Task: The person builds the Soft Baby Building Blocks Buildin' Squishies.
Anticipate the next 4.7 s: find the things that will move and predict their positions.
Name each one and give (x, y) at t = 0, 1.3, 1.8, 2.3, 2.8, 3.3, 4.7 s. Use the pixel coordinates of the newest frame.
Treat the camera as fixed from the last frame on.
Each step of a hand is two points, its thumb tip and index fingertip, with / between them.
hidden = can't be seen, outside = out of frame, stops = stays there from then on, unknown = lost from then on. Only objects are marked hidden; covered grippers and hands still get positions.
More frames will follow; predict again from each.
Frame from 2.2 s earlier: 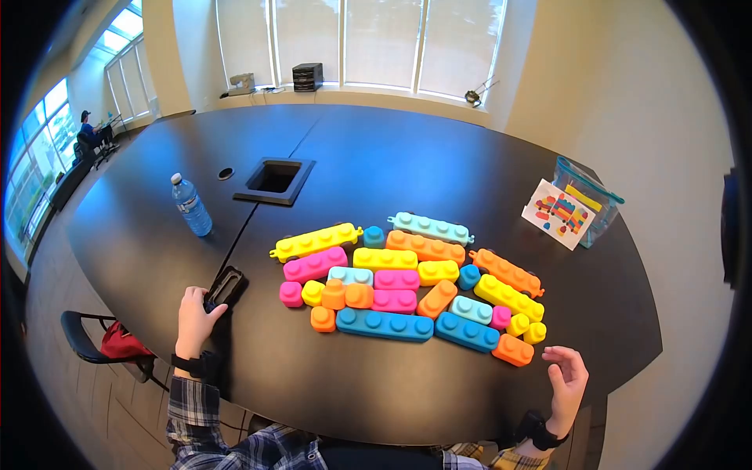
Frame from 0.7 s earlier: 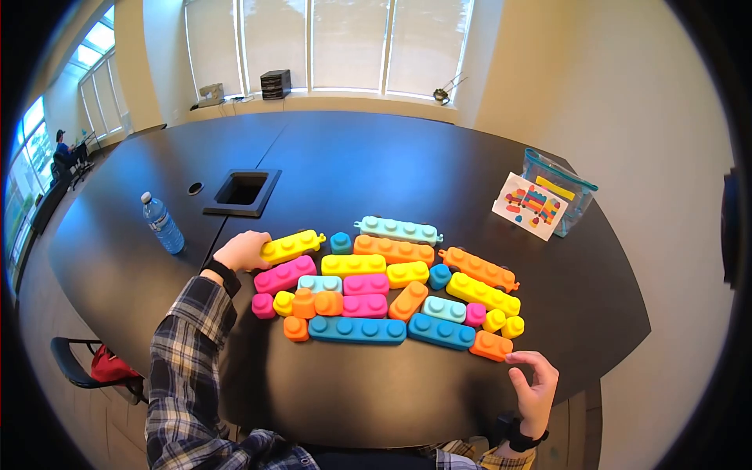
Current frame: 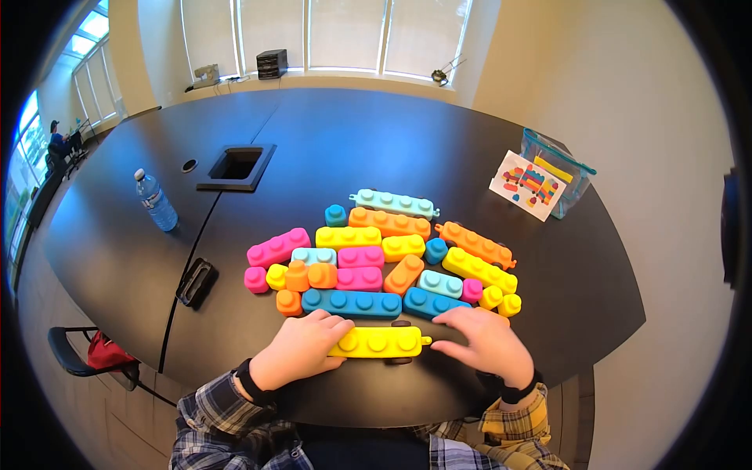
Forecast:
pink one-stud block: (256, 280) (256, 280) (256, 280) (314, 315) (334, 329) stops
pink three-stud block: (278, 248) (278, 248) (278, 248) (278, 248) (278, 248) (278, 248) (376, 298)
left hand: (340, 356)/(348, 325) (351, 344)/(364, 320) (253, 281)/(254, 263) (306, 324)/(313, 303) (332, 333)/(335, 315) (333, 332)/(336, 314) (336, 317)/(344, 282)
right hand: (436, 341)/(440, 320) (414, 340)/(413, 327) (416, 341)/(415, 326) (416, 342)/(413, 327) (417, 341)/(414, 326) (414, 341)/(412, 328) (400, 327)/(415, 264)

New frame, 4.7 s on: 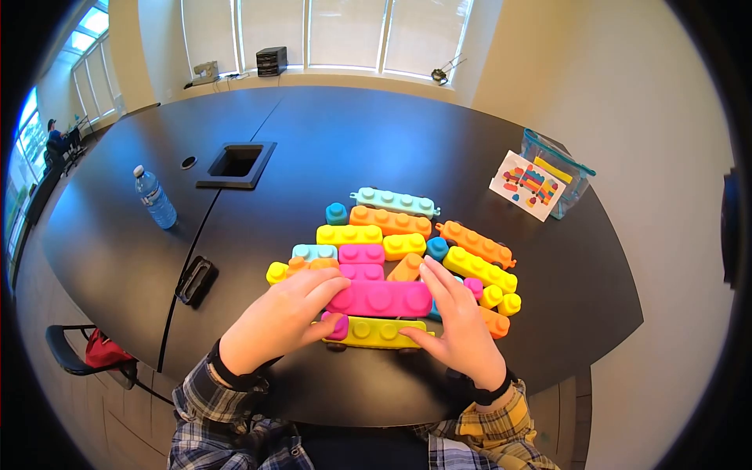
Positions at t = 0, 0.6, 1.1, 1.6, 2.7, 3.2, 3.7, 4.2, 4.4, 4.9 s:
pink three-stud block: (378, 297) (393, 327) (386, 328) (384, 329) (385, 328) (383, 328) (386, 330) stops
yellow one-stud block: (277, 274) (277, 274) (277, 274) (277, 274) (277, 275) (289, 265) (357, 321) stops
left hand: (338, 316)/(347, 281) (328, 336)/(333, 313) (327, 332)/(331, 314) (327, 332)/(329, 314) (276, 286)/(277, 261) (290, 280)/(283, 249) (354, 337)/(358, 305) (352, 339)/(360, 307) (352, 340)/(360, 307) (331, 337)/(336, 314)
right hand: (403, 326)/(419, 263) (409, 342)/(408, 308) (398, 342)/(394, 310) (395, 343)/(393, 311) (409, 338)/(406, 312) (408, 338)/(406, 312) (407, 339)/(405, 313) (407, 339)/(405, 312) (407, 340)/(406, 314) (452, 289)/(460, 277)

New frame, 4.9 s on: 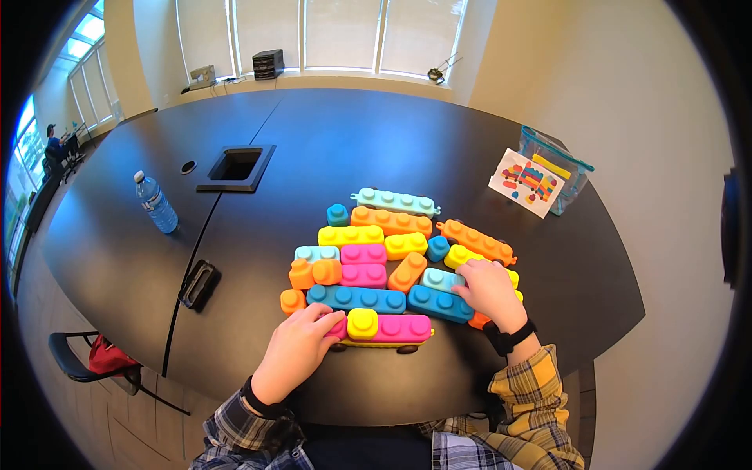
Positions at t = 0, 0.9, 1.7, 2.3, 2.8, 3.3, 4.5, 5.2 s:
light blue two-stud block: (443, 280) (408, 322) stops
left hand: (336, 337)/(340, 314) (338, 333)/(340, 315) (337, 334)/(341, 314) (334, 337)/(339, 313) (334, 337)/(339, 314) (336, 336)/(340, 315) (302, 288)/(299, 252) (302, 276)/(292, 253)
right hand: (454, 287)/(462, 275) (415, 330)/(414, 307) (407, 334)/(405, 309) (421, 331)/(423, 303) (422, 333)/(425, 308) (418, 336)/(423, 309) stops

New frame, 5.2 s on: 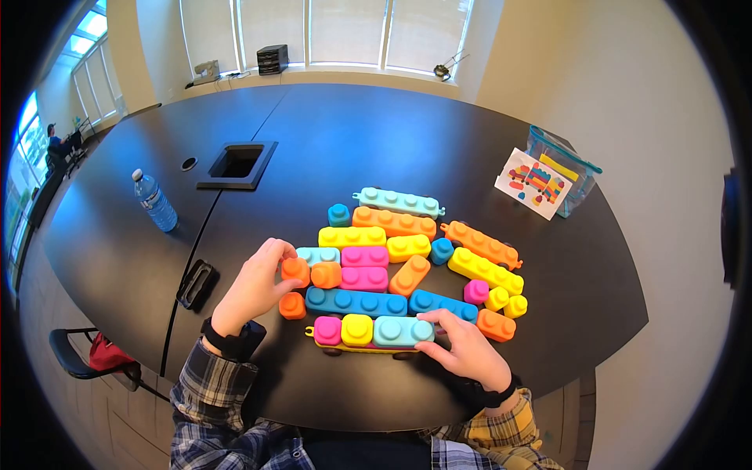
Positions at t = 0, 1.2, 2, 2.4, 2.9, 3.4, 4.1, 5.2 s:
yellow wheeled base block: (369, 350) (376, 349) (366, 354) (366, 354) (367, 353) (370, 352) (369, 350) (284, 241)
pink one-stud block: (328, 330) hidden (248, 258) stops
pink three-stud block: (382, 347) hidden (379, 349) (379, 349) (379, 349) (383, 348) (380, 347) (287, 233)
yellow one-stud block: (357, 329) (360, 337) (352, 334) (352, 334) (351, 333) (357, 334) (350, 329) (259, 229)
light blue two-stud block: (403, 331) (413, 331) (411, 335) (411, 335) (396, 345) (400, 345) (397, 343) (292, 219)
orange one-stud block: (295, 273) (387, 329) (386, 328) (386, 328) (384, 326) (387, 326) (384, 325) (277, 206)
orange one-stud block: (327, 275) (327, 275) (348, 266) (404, 286) (419, 327) (421, 327) (418, 325) (299, 193)
left hand: (300, 279)/(290, 255) (380, 344)/(392, 317) (341, 271)/(342, 250) (399, 302)/(410, 264) (348, 348)/(360, 319) (350, 343)/(365, 318) (345, 349)/(351, 308) (266, 249)/(248, 230)
right hand: (415, 344)/(421, 316) (410, 344)/(417, 317) (417, 332)/(422, 297) (397, 308)/(403, 258) (416, 345)/(415, 307) (415, 345)/(414, 306) (411, 352)/(408, 321) (392, 252)/(395, 225)

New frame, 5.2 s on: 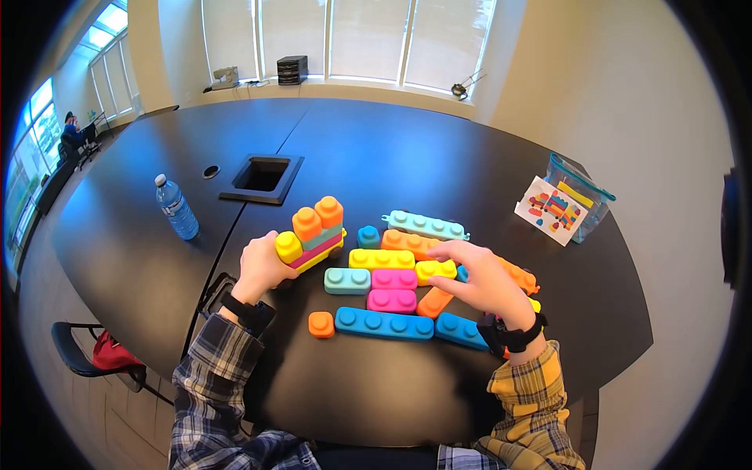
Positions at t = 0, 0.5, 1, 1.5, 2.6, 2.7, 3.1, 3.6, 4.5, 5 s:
yellow wheeled base block: (313, 260) (320, 270) (323, 274) (324, 275) (318, 280) stops
pink three-stud block: (316, 251) (323, 262) stops
yellow one-stud block: (288, 246) (293, 257) stops
light blue two-stud block: (322, 237) (329, 248) stops
orange one-stud block: (307, 223) (313, 234) stops
orange one-stud block: (329, 211) (336, 225) stops
light blue wheeled base block: (427, 224) (425, 225) (423, 226) (437, 212) (410, 364) (410, 365) (411, 364) (413, 365) (414, 365) (417, 378)
orange four-stud block: (414, 243) (414, 243) (414, 243) (414, 243) (414, 243) (414, 243) (414, 243) (414, 243) (450, 247) (420, 360)
left hand: (294, 267)/(277, 247) (301, 279)/(286, 255) (304, 286)/(292, 241) (319, 287)/(307, 250) (371, 382)/(386, 347) (369, 381)/(388, 347) (369, 382)/(388, 347) (368, 382)/(387, 347) (373, 381)/(389, 342) (374, 367)/(379, 329)
right hand: (429, 278)/(432, 252) (453, 231)/(456, 217) (442, 235)/(436, 217) (464, 228)/(459, 203) (432, 377)/(429, 352) (434, 375)/(433, 354) (443, 369)/(449, 358) (466, 259)/(471, 250) (490, 261)/(494, 250) (460, 364)/(465, 343)

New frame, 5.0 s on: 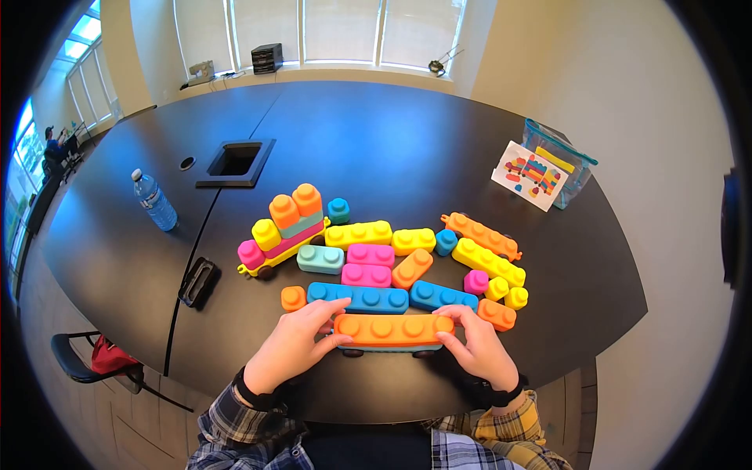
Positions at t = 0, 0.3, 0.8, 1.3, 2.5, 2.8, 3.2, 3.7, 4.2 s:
teal one-stud block: (445, 242) (445, 242) (445, 242) (445, 242) (453, 240) (391, 264) (344, 320) (344, 329) (347, 327)
left hand: (346, 339)/(348, 299) (348, 339)/(350, 315) (345, 339)/(343, 320) (323, 284)/(320, 264) (447, 232)/(454, 227) (385, 272)/(397, 249) (340, 330)/(350, 304) (344, 337)/(351, 314) (346, 334)/(353, 313)
right hand: (437, 333)/(441, 311) (430, 340)/(435, 318) stops

